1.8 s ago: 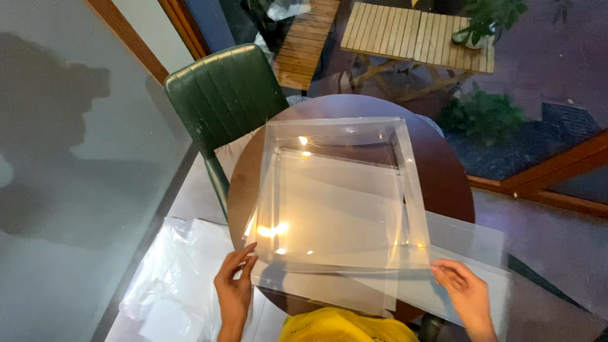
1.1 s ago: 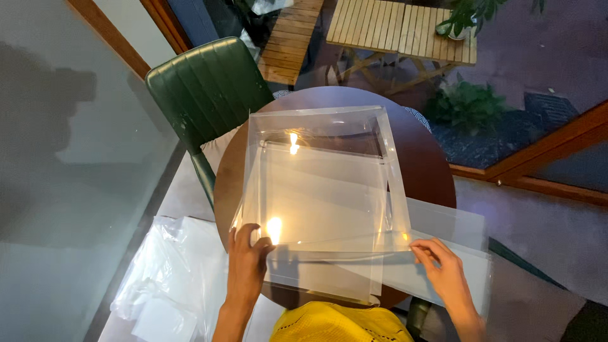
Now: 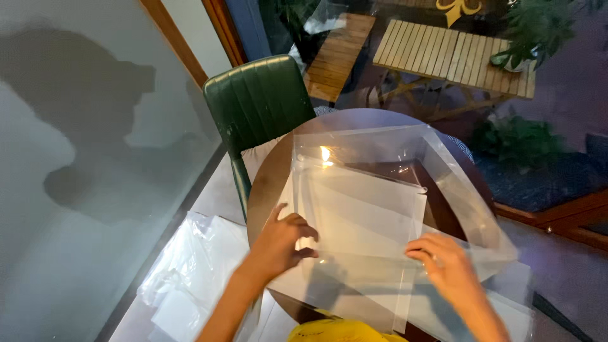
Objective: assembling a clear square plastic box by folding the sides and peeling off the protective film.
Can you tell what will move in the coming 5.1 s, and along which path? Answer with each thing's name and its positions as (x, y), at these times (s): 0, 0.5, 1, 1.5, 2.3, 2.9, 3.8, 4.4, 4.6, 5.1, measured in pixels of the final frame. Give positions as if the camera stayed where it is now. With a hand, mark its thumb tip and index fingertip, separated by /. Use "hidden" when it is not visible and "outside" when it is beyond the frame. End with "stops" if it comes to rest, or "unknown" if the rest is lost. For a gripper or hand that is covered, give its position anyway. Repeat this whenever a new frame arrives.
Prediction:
clear plastic folding box wall: (389, 204) (425, 206) (437, 206) (439, 206) (440, 207) (443, 202) (442, 198) (443, 200) stops
left hand: (317, 257)/(316, 242) (362, 245)/(359, 246) (389, 233)/(393, 236) (401, 235)/(406, 239) (402, 229)/(409, 232) (398, 223)/(405, 226) (384, 207)/(386, 209) (395, 217)/(408, 222) (403, 221)/(414, 226) (405, 224)/(415, 232)
right hand: (409, 254)/(407, 254) (407, 242)/(405, 243) (393, 231)/(396, 238) (410, 233)/(407, 233) (416, 233)/(410, 227) (414, 234)/(410, 220) (429, 217)/(424, 221) (407, 226)/(427, 221) (412, 232)/(426, 232) (429, 239)/(431, 238)

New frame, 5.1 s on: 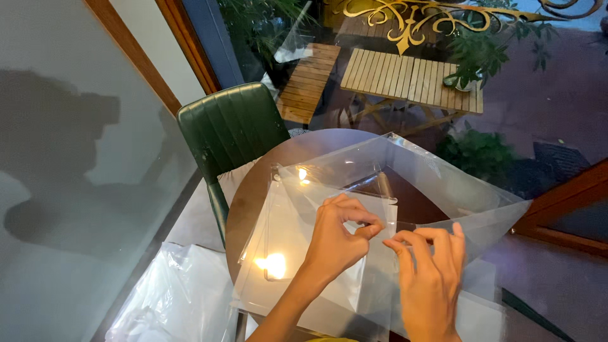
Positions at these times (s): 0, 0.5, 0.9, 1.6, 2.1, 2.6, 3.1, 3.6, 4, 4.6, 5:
clear plastic folding box wall: (407, 204) (407, 206) (415, 194) (413, 173) (415, 177) (414, 181) (416, 192) (414, 174) (412, 175) (407, 179) (406, 180)
left hand: (373, 228)/(382, 235) (371, 232)/(382, 235) (385, 229)/(394, 233) (388, 221)/(393, 227) (388, 222)/(393, 226) (384, 222)/(390, 227) (387, 229)/(391, 228) (378, 216)/(383, 223) (373, 218)/(373, 214) (364, 217)/(367, 217) (362, 217)/(365, 214)
right hand: (394, 240)/(396, 239) (396, 244)/(395, 242) (390, 250)/(389, 253) (405, 222)/(400, 224) (404, 221)/(399, 226) (409, 227)/(401, 231) (387, 248)/(389, 244) (386, 217)/(385, 204) (378, 208)/(378, 203) (380, 202)/(376, 200) (376, 205)/(374, 203)

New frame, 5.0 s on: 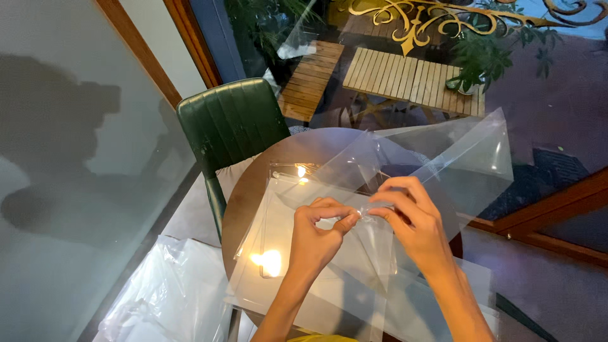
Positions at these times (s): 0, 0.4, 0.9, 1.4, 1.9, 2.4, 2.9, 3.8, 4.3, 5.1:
clear plastic folding box wall: (404, 182) (405, 182) (404, 186) (400, 182) (403, 192) (405, 199) (398, 200) (394, 189) (392, 199) (390, 199)
left hand: (358, 218)/(360, 215) (356, 217)/(359, 214) (360, 218)/(363, 215) (347, 209)/(347, 208) (351, 214)/(359, 216) (351, 212)/(359, 214) (341, 209)/(347, 210) (354, 225)/(359, 229) (332, 218)/(339, 215) (326, 207)/(330, 209)
right hand: (372, 206)/(371, 205) (378, 198)/(377, 207) (374, 203)/(359, 212) (396, 194)/(391, 208) (370, 235)/(376, 231) (394, 229)/(384, 236) (379, 242)/(390, 237) (418, 206)/(424, 201) (403, 218)/(411, 227) (440, 209)/(439, 222)

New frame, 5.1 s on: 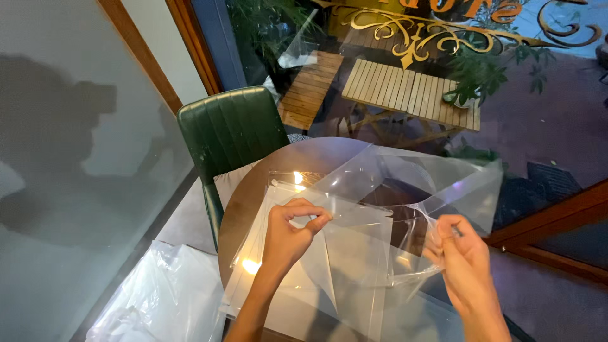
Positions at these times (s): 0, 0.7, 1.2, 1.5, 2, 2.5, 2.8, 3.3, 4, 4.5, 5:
clear plastic folding box wall: (391, 211) (392, 217) (379, 229) (380, 230) (394, 240) (398, 239) (402, 239) (402, 238) (402, 245) stops
thin clear protective film: (418, 245) (446, 229) (441, 247) (461, 242) (483, 244) (479, 231) (494, 223) (489, 217) (490, 237) (490, 246) (493, 250)
left hand: (328, 217)/(332, 219) (312, 221)/(315, 223) (272, 206)/(278, 209) (276, 206)/(278, 208) (299, 209)/(303, 213) (309, 224)/(313, 228) (312, 223)/(316, 228) (308, 227)/(313, 230) (304, 228)/(309, 234) stops
right hand: (440, 222)/(439, 234) (476, 204)/(472, 206) (436, 236)/(437, 233) (484, 227)/(473, 236) (476, 215)/(473, 215) (464, 208)/(496, 188) (400, 214)/(397, 203) (388, 201)/(384, 204) (388, 210)/(384, 217) (388, 215)/(386, 222) (399, 209)/(391, 217)

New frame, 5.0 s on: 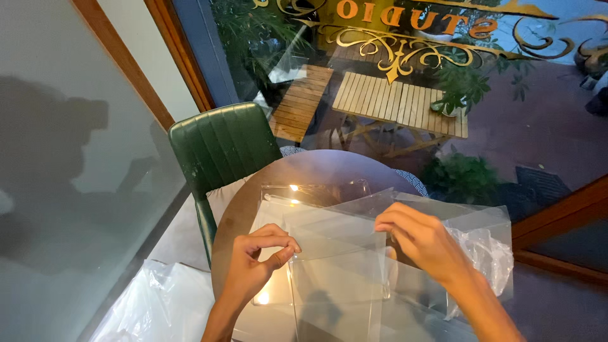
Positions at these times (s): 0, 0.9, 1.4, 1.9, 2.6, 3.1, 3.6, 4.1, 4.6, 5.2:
clear plastic folding box wall: (391, 261) (388, 258) (387, 263) (389, 264) (389, 263) (389, 265) (392, 264) (381, 255) (378, 251) (378, 250)
thin clear protective film: (480, 263) (472, 269) (467, 291) (470, 287) (473, 284) (468, 292) (476, 285) (459, 250) (438, 239) (457, 238)
left hand: (295, 249)/(299, 253) (290, 248)/(294, 250) (288, 248)/(292, 255) (289, 249)/(293, 255) (290, 249)/(293, 256) (288, 250)/(291, 256) (293, 249)/(295, 256) (283, 248)/(287, 252) (274, 247)/(279, 247) (277, 242)/(281, 243)
right hand: (388, 224)/(380, 231) (406, 224)/(398, 225) (414, 243)/(401, 246) (408, 233)/(401, 236) (412, 235)/(401, 241) (400, 244)/(402, 252) (412, 233)/(406, 246) (475, 223)/(475, 222) (434, 228)/(442, 221) (479, 222)/(462, 221)

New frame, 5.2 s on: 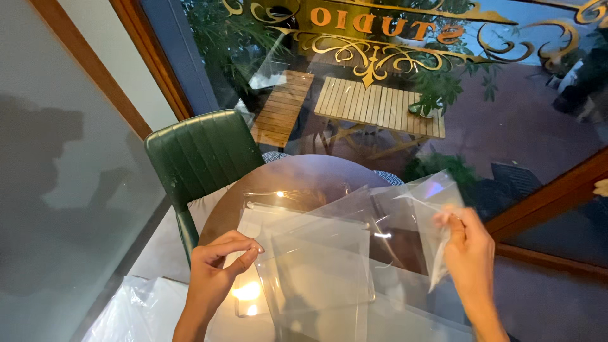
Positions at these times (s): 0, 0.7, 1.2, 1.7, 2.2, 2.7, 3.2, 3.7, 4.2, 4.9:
clear plastic folding box wall: (359, 255) (356, 273) (349, 275) (349, 274) (337, 298) (321, 303) (323, 310) (302, 304) (288, 296) (281, 298)
thin clear protective film: (434, 237) (452, 259) (439, 265) (433, 264) (432, 294) (403, 304) (411, 312) (409, 317) (437, 321) (446, 321)
left hand: (258, 252)/(261, 253) (247, 238)/(251, 240) (237, 238)/(241, 239) (245, 249)/(249, 251) (222, 276)/(225, 277) (292, 292)/(294, 294) (365, 334)/(350, 321) (345, 322)/(336, 307) (315, 304)/(309, 295) (291, 313)/(290, 303)
right hand: (454, 221)/(439, 221) (476, 245)/(443, 224) (430, 245)/(441, 252) (441, 231)/(410, 209) (432, 277)/(378, 246) (404, 312)/(364, 290) (395, 301)/(373, 300) (440, 280)/(413, 274) (468, 278)/(456, 268) (455, 276)/(442, 285)

